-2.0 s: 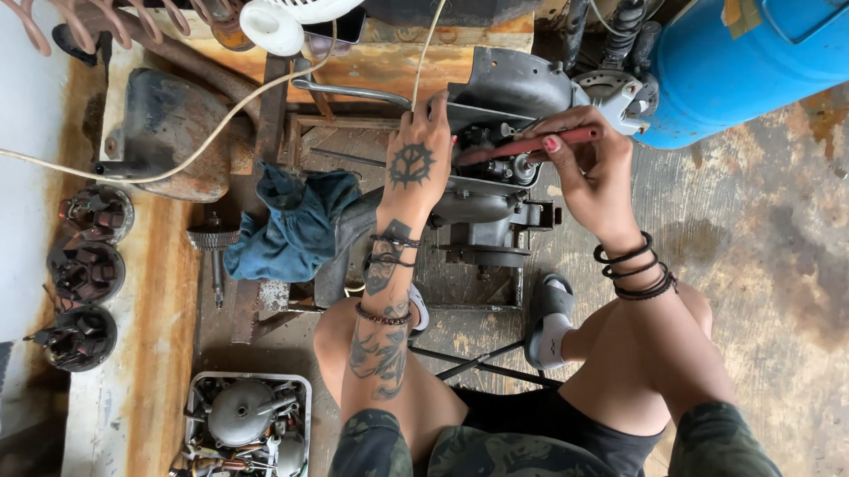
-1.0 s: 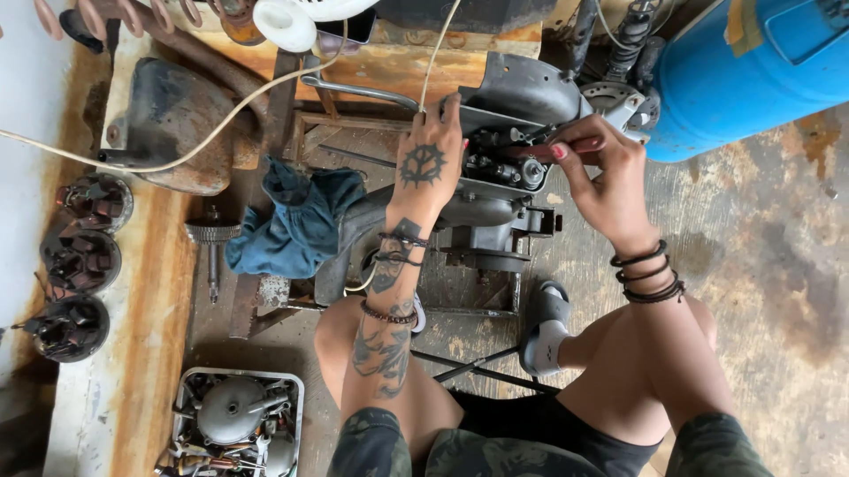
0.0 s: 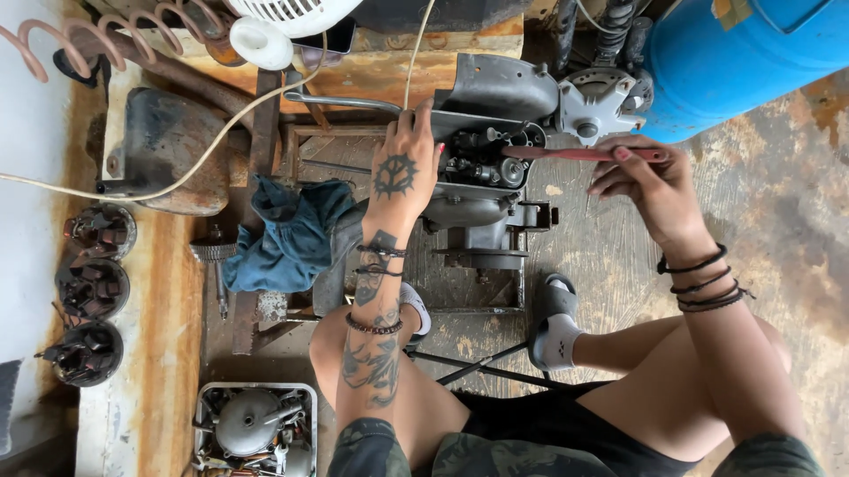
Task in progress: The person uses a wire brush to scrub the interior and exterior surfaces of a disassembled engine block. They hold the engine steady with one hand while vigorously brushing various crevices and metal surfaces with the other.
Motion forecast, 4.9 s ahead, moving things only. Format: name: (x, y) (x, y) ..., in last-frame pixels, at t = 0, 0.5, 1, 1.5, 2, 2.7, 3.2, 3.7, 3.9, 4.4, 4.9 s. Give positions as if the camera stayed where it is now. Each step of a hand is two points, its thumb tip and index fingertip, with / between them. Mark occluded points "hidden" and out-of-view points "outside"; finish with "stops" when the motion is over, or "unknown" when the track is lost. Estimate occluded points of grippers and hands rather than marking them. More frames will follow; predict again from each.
red-handled small wire brush: (584, 154) (600, 144) (572, 121) (632, 117) (602, 132) (600, 138) (638, 133) (621, 171) (586, 232) (476, 257) (511, 274)
left hand: (439, 142)/(428, 103) (440, 146)/(428, 103) (438, 147)/(425, 105) (440, 147)/(426, 101) (439, 147)/(424, 100) (441, 150)/(425, 100) (443, 150)/(427, 102) (441, 150)/(428, 98) (403, 134)/(401, 104) (381, 137)/(382, 130) (387, 131)/(387, 131)
right hand: (616, 151)/(599, 151) (637, 139)/(611, 140) (585, 101)/(569, 118) (662, 96)/(631, 118) (618, 113)/(596, 136) (626, 119)/(598, 140) (678, 109)/(639, 132) (643, 206)/(634, 204) (599, 258)/(590, 231) (479, 271)/(472, 266) (511, 291)/(503, 285)

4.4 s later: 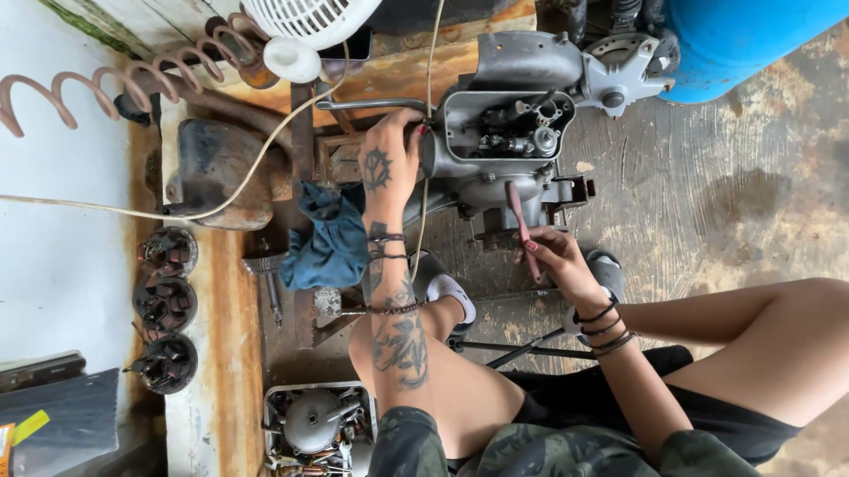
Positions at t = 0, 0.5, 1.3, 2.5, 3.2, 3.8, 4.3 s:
red-handled small wire brush: (523, 231) (559, 247) (518, 204) (566, 197) (556, 214) (542, 210) (518, 215)
left hand: (421, 123)/(421, 116) (426, 117)/(426, 117) (424, 127)/(423, 125) (418, 149)/(424, 114) (428, 159)/(423, 113) (482, 170)/(432, 105) (470, 175)/(433, 111)
right hand: (527, 244)/(520, 240) (561, 263)/(552, 258) (510, 222)/(503, 217) (569, 195)/(576, 200) (555, 214)/(564, 219) (540, 210)/(556, 221) (520, 215)/(538, 219)

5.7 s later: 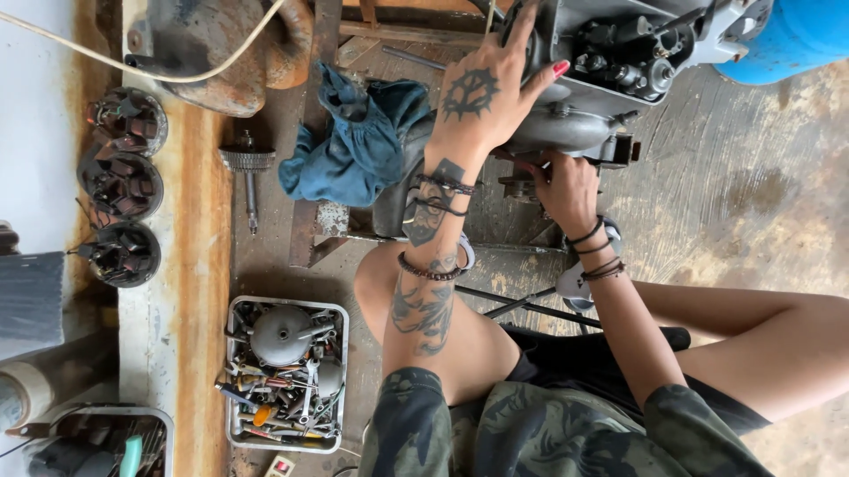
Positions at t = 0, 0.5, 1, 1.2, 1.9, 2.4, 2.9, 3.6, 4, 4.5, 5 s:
red-handled small wire brush: (531, 162) (538, 182) (527, 167) (519, 167) (529, 169) (538, 177) (551, 178) (551, 155) (554, 147) (583, 152) (558, 163)
left hand: (561, 69)/outside (561, 59)/outside (562, 62)/outside (558, 65)/(532, 2) (553, 73)/(533, 8) (550, 99)/(530, 9) stops
right hand: (529, 166)/(543, 165) (548, 191)/(552, 182) (522, 168)/(535, 161) (520, 171)/(528, 167) (532, 177)/(539, 175) (542, 179)/(548, 180) (560, 192)/(563, 184) (554, 179)/(549, 181) (557, 161)/(553, 155) (598, 169)/(596, 163) (562, 188)/(554, 188)

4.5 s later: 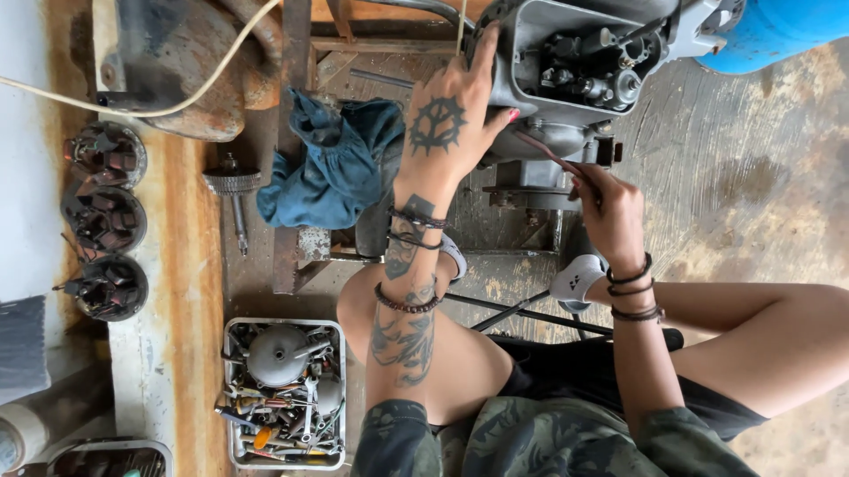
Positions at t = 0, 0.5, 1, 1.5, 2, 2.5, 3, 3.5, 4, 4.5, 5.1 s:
red-handled small wire brush: (560, 162) (534, 174) (486, 169) (489, 178) (504, 194) (558, 201) (623, 181) (592, 177) (601, 159) (598, 163) (610, 173)
left hand: (515, 108)/(490, 25) (514, 110)/(491, 24) (513, 109)/(491, 21) (513, 114)/(488, 27) (513, 116)/(492, 24) (521, 112)/(498, 18) (529, 111)/(515, 14) (489, 115)/(467, 75) (569, 154)/(503, 102) (582, 147)/(511, 92) (577, 149)/(509, 96)
right hand: (575, 177)/(573, 172) (540, 199)/(533, 199) (488, 175)/(474, 182) (491, 184)/(479, 190) (508, 204)/(495, 213) (560, 216)/(556, 214) (626, 205)/(629, 183) (590, 192)/(598, 168) (593, 179)/(602, 154) (595, 185)/(599, 158) (610, 195)/(609, 166)

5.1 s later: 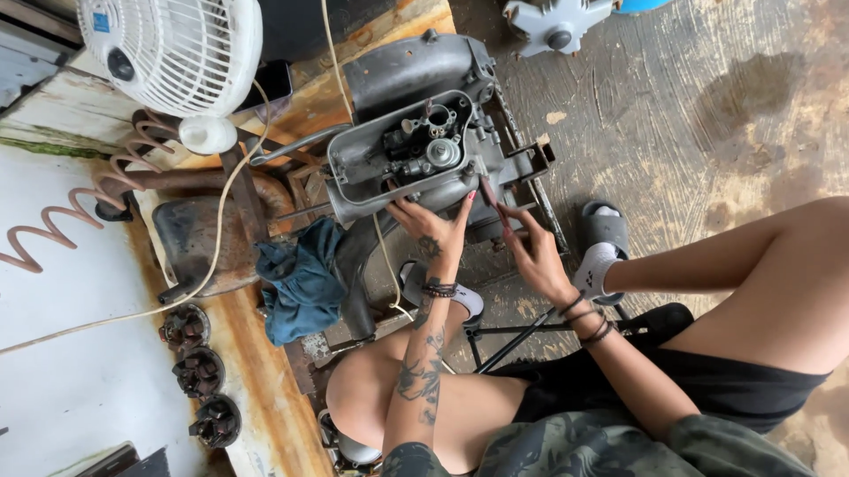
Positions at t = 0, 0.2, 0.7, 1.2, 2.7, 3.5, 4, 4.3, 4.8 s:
red-handled small wire brush: (497, 209) (496, 206) (525, 187) (500, 166) (497, 195) (515, 172) (475, 236) (444, 236) (412, 217)
left hand: (473, 196)/(395, 185) (474, 201)/(398, 191) (472, 199)/(398, 190) (473, 198)/(400, 189) (471, 201)/(400, 193) (468, 216)/(405, 196) (452, 256)/(428, 244) (447, 242)/(436, 225) (416, 219)/(394, 203)
right hand: (507, 227)/(495, 204) (507, 228)/(496, 204) (536, 207)/(526, 196) (510, 175)/(500, 156) (502, 204)/(497, 190) (524, 179)/(523, 170) (500, 245)/(488, 235) (484, 261)/(463, 241) (518, 252)/(501, 233)

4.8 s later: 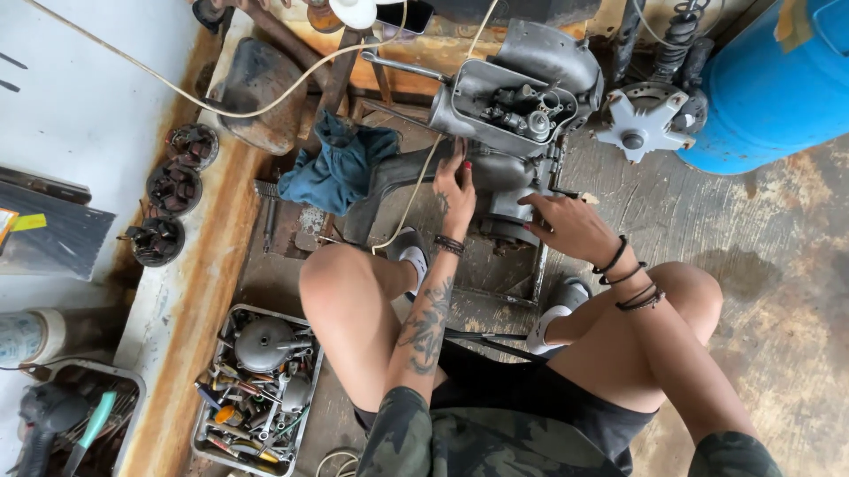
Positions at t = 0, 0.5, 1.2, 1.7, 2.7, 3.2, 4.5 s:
red-handled small wire brush: (463, 159) (443, 151) (454, 157) (433, 153) (446, 157) (436, 169) (445, 157)
left hand: (464, 163)/(460, 138) (450, 164)/(461, 142) (453, 157)/(462, 141) (439, 164)/(449, 152) (447, 153)/(440, 156) (435, 173)/(430, 172) (447, 153)/(440, 158)
right hand: (531, 227)/(526, 206) (530, 231)/(529, 213) (559, 239)/(561, 219) (565, 233)/(562, 214) (565, 232)/(564, 213) (569, 229)/(568, 210) (569, 226)/(568, 209)

